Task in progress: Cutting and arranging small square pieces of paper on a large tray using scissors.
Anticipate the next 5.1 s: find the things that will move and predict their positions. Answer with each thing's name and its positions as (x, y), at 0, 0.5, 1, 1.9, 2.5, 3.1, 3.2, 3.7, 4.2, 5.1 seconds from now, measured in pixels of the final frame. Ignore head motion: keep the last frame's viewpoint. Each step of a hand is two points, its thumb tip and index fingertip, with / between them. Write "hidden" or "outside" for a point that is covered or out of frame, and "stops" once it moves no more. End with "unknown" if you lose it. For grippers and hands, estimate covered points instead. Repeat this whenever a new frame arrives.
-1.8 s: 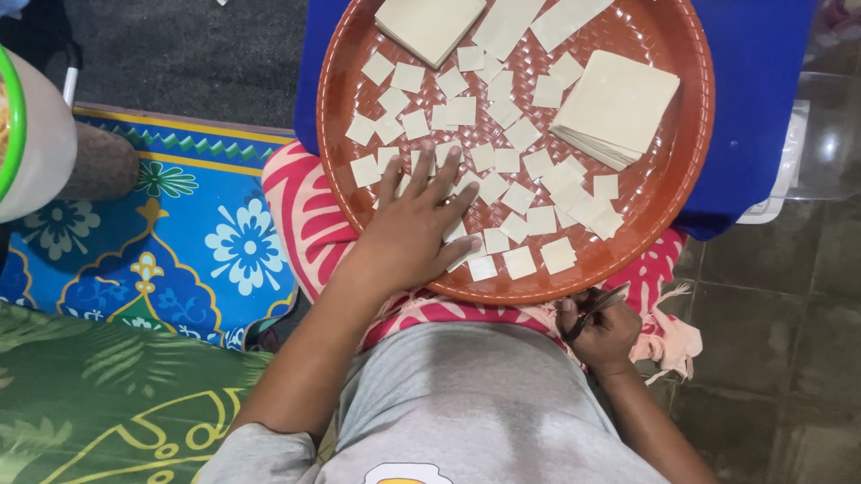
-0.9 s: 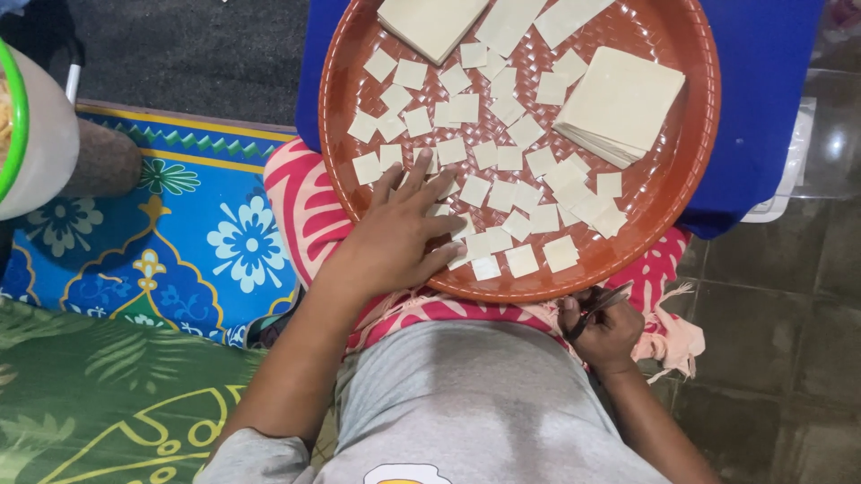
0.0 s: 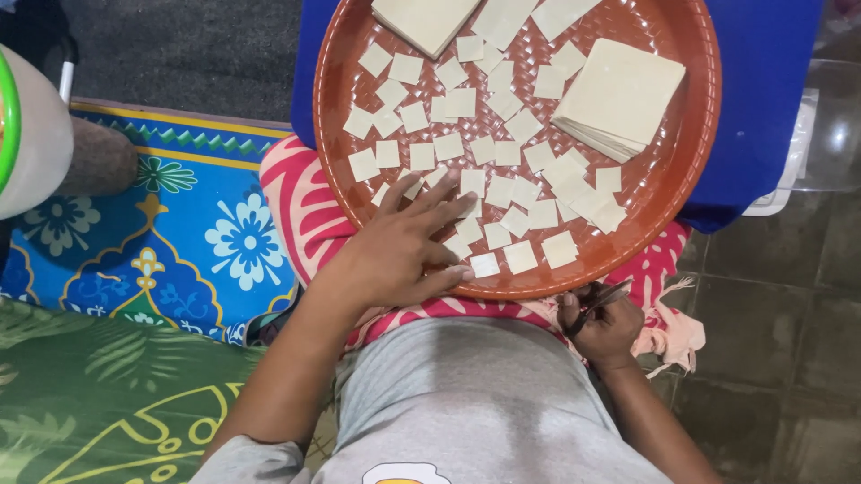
small cream paper square: (519, 257) (519, 257) (519, 257) (519, 257) (525, 260) (524, 263) (520, 264) (501, 285) (504, 292) (507, 292)
left hand: (470, 277)/(456, 267) (497, 313)/(483, 275) (474, 247)/(480, 243) (509, 256)/(517, 250) (513, 256)/(531, 256) (508, 262)/(523, 254) (516, 263)/(524, 253) (496, 297)/(508, 284) (498, 306)/(509, 300) (502, 297)/(508, 295)

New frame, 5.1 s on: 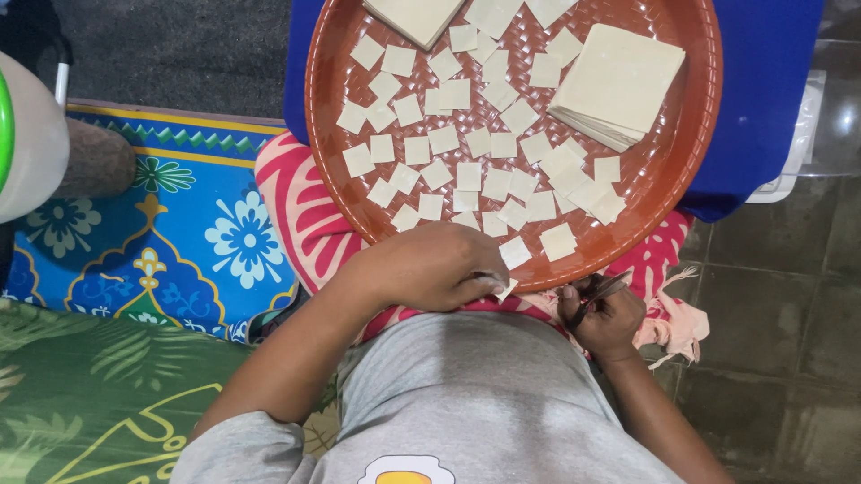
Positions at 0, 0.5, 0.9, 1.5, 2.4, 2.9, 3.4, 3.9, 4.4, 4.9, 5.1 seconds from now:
small cream paper square: (504, 286) (500, 267) stops
small cream paper square: (494, 223) (504, 228) (497, 220) (456, 159) (457, 177) (362, 120) (356, 73) (357, 75) stops
left hand: (496, 292)/(503, 290) (493, 222)/(508, 217) (486, 215)/(505, 205) (462, 161)/(459, 159) (466, 177)/(461, 167) (377, 136)/(379, 126) (352, 67)/(344, 76) (352, 76)/(341, 81) (353, 75)/(341, 82) (364, 85)/(358, 84) (407, 141)/(423, 124)

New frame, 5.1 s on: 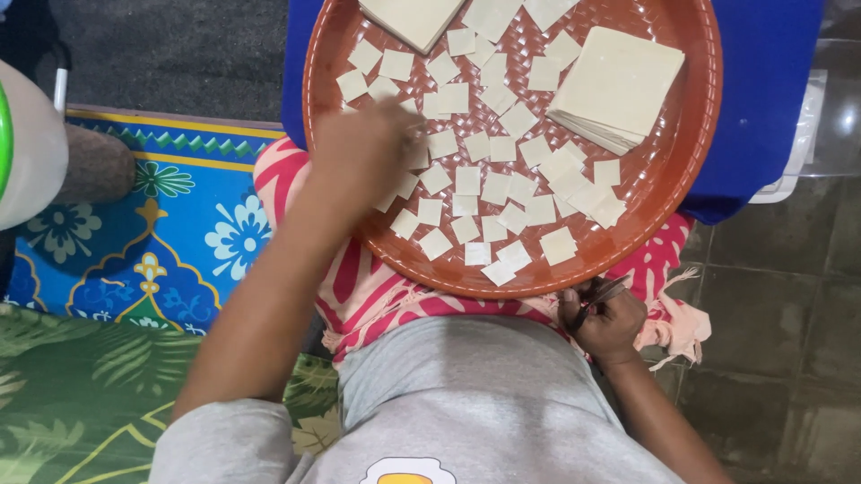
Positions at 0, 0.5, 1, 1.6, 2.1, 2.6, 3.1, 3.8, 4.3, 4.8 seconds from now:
black-handled scissors: (591, 300) (590, 299) (589, 300) (589, 300) (589, 300) (590, 301) (590, 301) (644, 251) (532, 159) (538, 160)
small cream paper square: (468, 181) (468, 181) (470, 181) (469, 181) (469, 183) (469, 183) (469, 184) (497, 190) (514, 253) (535, 271)
left hand: (405, 145)/(421, 128) (459, 201)/(463, 192) (462, 195)/(469, 188) (455, 192)/(469, 184) (461, 192)/(469, 184) (463, 187)/(471, 180) (458, 187)/(467, 182) (494, 200)/(489, 191) (491, 259)/(499, 240) (511, 274)/(509, 258)
right hand: (569, 291)/(581, 293) (568, 292)/(579, 295) (569, 291)/(580, 294) (569, 290)/(580, 293) (569, 291)/(580, 294) (568, 292)/(580, 294) (568, 292)/(579, 294) (601, 252)/(655, 264) (550, 201)/(583, 187) (540, 281)/(553, 271)

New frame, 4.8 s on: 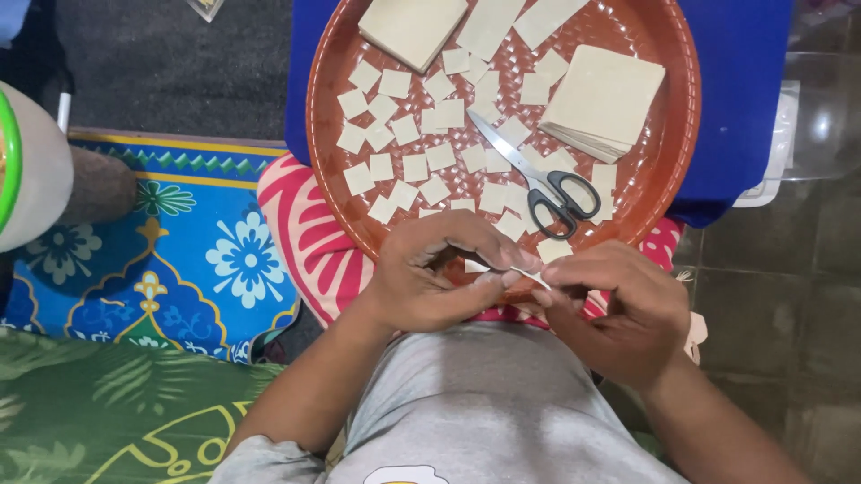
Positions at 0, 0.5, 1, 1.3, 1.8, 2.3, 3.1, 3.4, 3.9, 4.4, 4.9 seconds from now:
small cream paper square: (533, 277) (537, 266) (545, 257) (544, 257) (535, 260) (537, 261) (542, 259) (539, 257) (517, 242) (520, 67) (520, 67)
left hand: (512, 279)/(509, 263) (533, 270)/(520, 248) (547, 297)/(540, 271) (541, 290)/(539, 272) (533, 280)/(536, 264) (532, 282)/(535, 251) (535, 283)/(542, 250) (536, 286)/(542, 252) (484, 253)/(491, 236) (440, 225)/(442, 216) (499, 281)/(495, 278)
right hand: (538, 286)/(550, 276) (545, 275)/(557, 274) (535, 288)/(561, 276) (538, 287)/(557, 276) (555, 280)/(547, 275) (556, 271)/(552, 266) (555, 267)/(561, 259) (545, 266)/(554, 259) (506, 251)/(510, 243) (550, 71)/(564, 44) (562, 242)/(554, 238)

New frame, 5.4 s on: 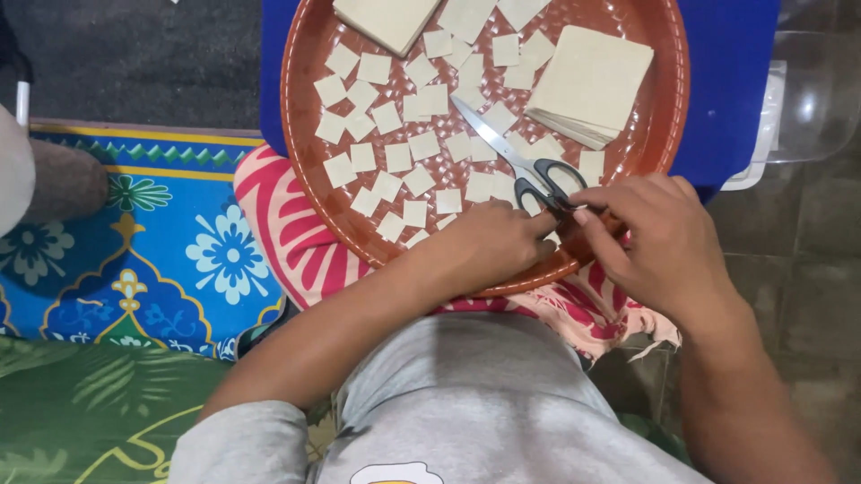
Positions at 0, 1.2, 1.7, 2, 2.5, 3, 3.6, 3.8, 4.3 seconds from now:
small cream paper square: hidden hidden hidden hidden (536, 243) (518, 250) (529, 167) (596, 52) outside
left hand: (523, 254)/(530, 249) (505, 255)/(533, 248) (508, 253)/(536, 243) (506, 246)/(527, 245) (526, 241)/(533, 227) (506, 256)/(515, 237) (423, 229)/(428, 214) (423, 217)/(420, 200) (429, 214)/(417, 143)
right hand: (583, 214)/(577, 202) (586, 212)/(582, 208) (596, 213)/(591, 211) (612, 218)/(607, 214) (546, 251)/(551, 221) (530, 248)/(533, 239) (546, 176)/(549, 151) (592, 59)/(594, 31) (580, 44)/(585, 26)

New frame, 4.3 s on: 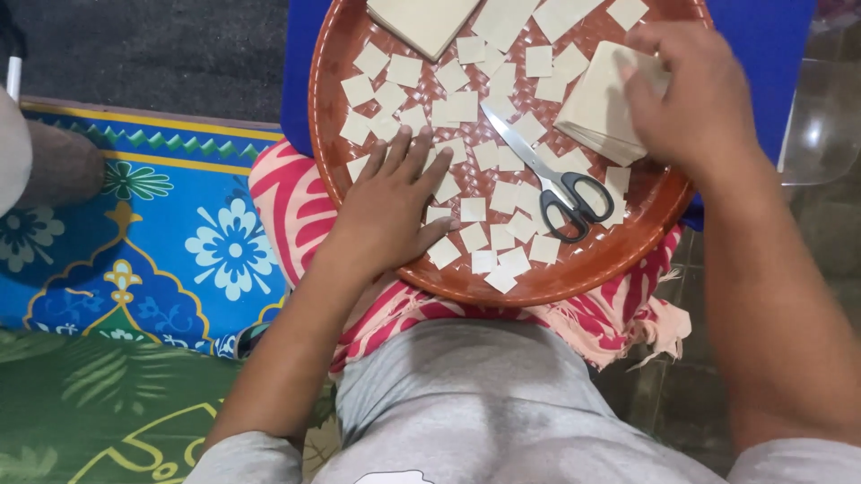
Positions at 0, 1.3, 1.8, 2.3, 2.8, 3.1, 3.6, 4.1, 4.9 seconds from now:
black-handled scissors: (545, 172) (545, 172) (545, 172) (545, 172) (545, 172) (545, 172) (545, 172) (545, 172) (640, 90)
small cream paper square: (500, 278) (507, 284) (507, 266) (514, 266) stops
left hand: (457, 222)/(449, 150) (456, 221)/(461, 177) (449, 206)/(451, 175) (449, 212)/(456, 186) (466, 223)/(467, 174) (469, 221)/(469, 171) (470, 220)/(467, 159) (467, 221)/(464, 163) (547, 213)/(565, 164)
right hand: (624, 61)/(629, 43) (506, 302)/(498, 289) (506, 262)/(492, 250) (543, 223)/(536, 196) (541, 280)/(543, 268) (529, 270)/(533, 241) (576, 237)/(577, 208) (581, 222)/(596, 200) (651, 135)/(680, 126)

